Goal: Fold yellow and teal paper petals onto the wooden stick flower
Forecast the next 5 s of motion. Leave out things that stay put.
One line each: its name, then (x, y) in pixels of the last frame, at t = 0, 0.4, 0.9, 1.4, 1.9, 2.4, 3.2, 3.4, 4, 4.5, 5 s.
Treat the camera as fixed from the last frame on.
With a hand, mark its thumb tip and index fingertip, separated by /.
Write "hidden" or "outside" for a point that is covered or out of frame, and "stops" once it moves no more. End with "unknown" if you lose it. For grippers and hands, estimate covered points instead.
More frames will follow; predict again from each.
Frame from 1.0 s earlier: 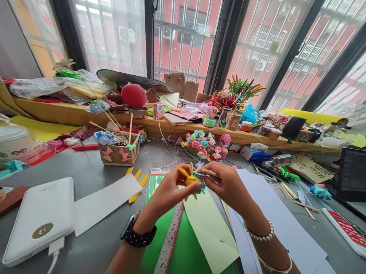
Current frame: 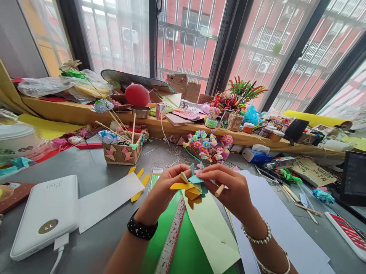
yellow and teal paper flower: (193, 188) (194, 187) (194, 187) (195, 186) (191, 190) (191, 190) (189, 194) (188, 199) (192, 168) (191, 165) (194, 172)
wooden stick: (221, 189) (223, 192) (224, 193) (227, 196) (225, 199) (223, 197) (232, 187) (234, 183) (237, 171) (230, 174) (222, 177)
left hand: (194, 170)/(192, 175) (195, 170)/(190, 176) (195, 168)/(191, 172) (194, 169)/(192, 172) (193, 170)/(192, 173) (196, 171)/(195, 177) (194, 172)/(196, 180) (198, 178)/(201, 184) (189, 174)/(193, 177) (189, 176)/(188, 153) (190, 175)/(196, 167)
right hand: (203, 180)/(197, 179) (205, 183)/(200, 184) (206, 183)/(202, 184) (207, 186)/(204, 190) (205, 188)/(199, 189) (205, 191)/(201, 197) (209, 184)/(206, 182) (202, 183)/(199, 175) (213, 170)/(215, 173) (206, 179)/(209, 183) (203, 179)/(207, 169)

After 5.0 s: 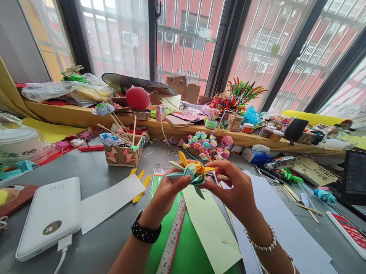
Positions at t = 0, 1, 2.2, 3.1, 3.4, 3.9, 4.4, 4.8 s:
yellow and teal paper flower: (194, 173) (200, 174) (193, 168) (194, 172) (196, 170) (197, 178) stops
wooden stick: (222, 177) (222, 177) (210, 164) (220, 178) (225, 177) (226, 177) stops
left hand: (190, 176)/(196, 167) (200, 190)/(198, 162) (196, 178)/(191, 163) (202, 181)/(194, 168) (197, 179)/(193, 159) (194, 178)/(197, 179) (194, 176)/(196, 179) (194, 174)/(196, 178)
right hand: (203, 180)/(207, 169) (205, 182)/(208, 180) (214, 167)/(205, 171) (200, 178)/(199, 178) (203, 173)/(201, 176) (200, 177)/(199, 180) stops

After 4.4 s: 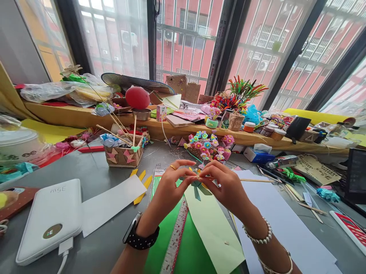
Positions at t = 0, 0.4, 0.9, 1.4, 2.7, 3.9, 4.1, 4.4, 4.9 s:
yellow and teal paper flower: (197, 180) (198, 181) (196, 181) (192, 177) (193, 186) (198, 189) (198, 185) (197, 176) (195, 170)
wooden stick: (230, 180) (229, 181) (232, 181) (232, 181) (227, 188) (229, 187) (230, 186) (228, 182) (224, 179)
left hand: (196, 177)/(198, 181) (196, 175)/(198, 179) (192, 175)/(196, 177) (187, 176)/(191, 177) (192, 176)/(197, 179) (198, 179)/(204, 183) (196, 178)/(199, 166) (192, 172)/(176, 152) (197, 175)/(185, 150)
right hand: (201, 177)/(200, 179) (202, 178)/(201, 179) (200, 177)/(194, 176) (197, 178)/(192, 177) (195, 177)/(197, 184) (200, 182)/(202, 187) (201, 178)/(202, 183) (204, 173)/(206, 177) (202, 175)/(204, 180)

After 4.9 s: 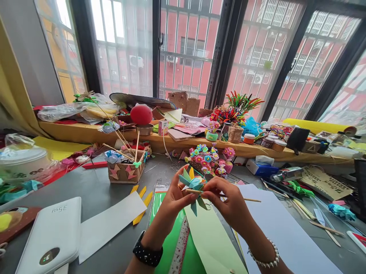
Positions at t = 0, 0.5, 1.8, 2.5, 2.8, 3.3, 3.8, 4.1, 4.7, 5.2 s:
left hand: (197, 192)/(186, 165) (196, 191)/(182, 167) (193, 193)/(200, 196) (194, 199)/(189, 166) (179, 181)/(188, 164) (183, 186)/(190, 183) (189, 187)/(190, 182) (188, 186)/(189, 183) (186, 184)/(188, 179) (188, 185)/(189, 179)
right hand: (202, 192)/(204, 197) (203, 188)/(204, 191) (199, 195)/(200, 197) (204, 196)/(202, 199) (204, 201)/(203, 202) (199, 203)/(198, 206) (201, 196)/(201, 199) (203, 196)/(202, 199) (200, 197)/(197, 195) (202, 196)/(200, 194)

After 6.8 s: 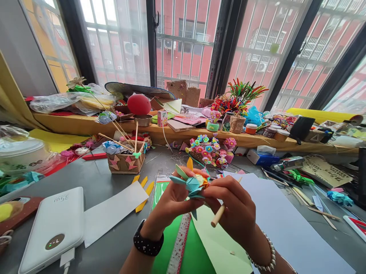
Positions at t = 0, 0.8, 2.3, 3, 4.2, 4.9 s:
yellow and teal paper flower: (195, 186) (196, 186) (195, 175) (206, 178) (198, 179) (200, 193)
wooden stick: (222, 209) (224, 206) (222, 195) (228, 176) (221, 196) (235, 190)
left hand: (204, 202)/(193, 180) (205, 201)/(195, 180) (190, 173)/(194, 170) (205, 189)/(203, 171) (197, 187)/(204, 180) (199, 193)/(201, 190)
right hand: (207, 193)/(203, 199) (208, 193)/(204, 198) (201, 190)/(201, 188) (210, 174)/(212, 176) (211, 184)/(202, 178) (208, 185)/(204, 180)

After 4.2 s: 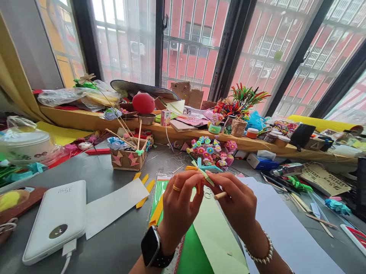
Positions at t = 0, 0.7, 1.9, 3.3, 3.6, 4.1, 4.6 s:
yellow and teal paper flower: (200, 177) (202, 191) (211, 214) (210, 212) (209, 210) (207, 202) (205, 196)
wooden stick: (222, 195) (236, 190) (222, 183) (233, 189) (234, 184) (231, 182) (231, 183)
left hand: (199, 185)/(207, 178) (200, 192)/(203, 188) (206, 206)/(204, 197) (210, 198)/(207, 193) (209, 196)/(205, 191) (206, 192)/(202, 192) (203, 187)/(200, 191)
right hand: (212, 182)/(205, 176) (210, 184)/(206, 179) (203, 198)/(210, 196) (210, 192)/(212, 191) (210, 192)/(212, 191) (209, 192)/(210, 190) (210, 186)/(211, 189)

